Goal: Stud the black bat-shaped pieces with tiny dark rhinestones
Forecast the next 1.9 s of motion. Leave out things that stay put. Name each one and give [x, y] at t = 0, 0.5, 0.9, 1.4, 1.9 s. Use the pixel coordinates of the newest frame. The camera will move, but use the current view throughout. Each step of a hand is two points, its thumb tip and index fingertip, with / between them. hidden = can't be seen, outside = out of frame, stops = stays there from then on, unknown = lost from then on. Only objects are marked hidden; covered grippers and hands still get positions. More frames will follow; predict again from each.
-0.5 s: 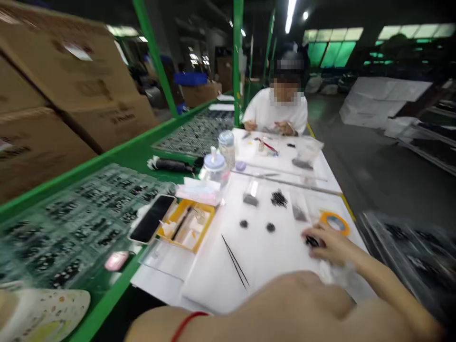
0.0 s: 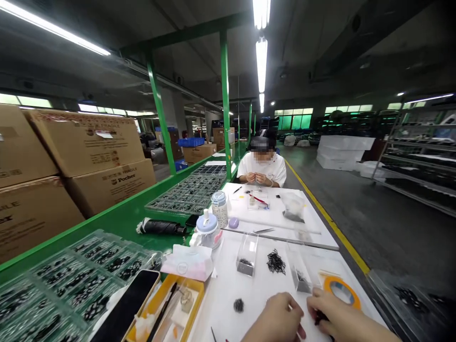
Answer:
bunch of black bat-shaped pieces: [321, 316] [305, 309] [274, 308] outside outside
left hand: [306, 306]/[307, 322] [303, 285]/[316, 300] [277, 287]/[285, 298] outside outside
right hand: [329, 329]/[317, 325] [312, 299]/[297, 289] [321, 300]/[316, 295] unknown

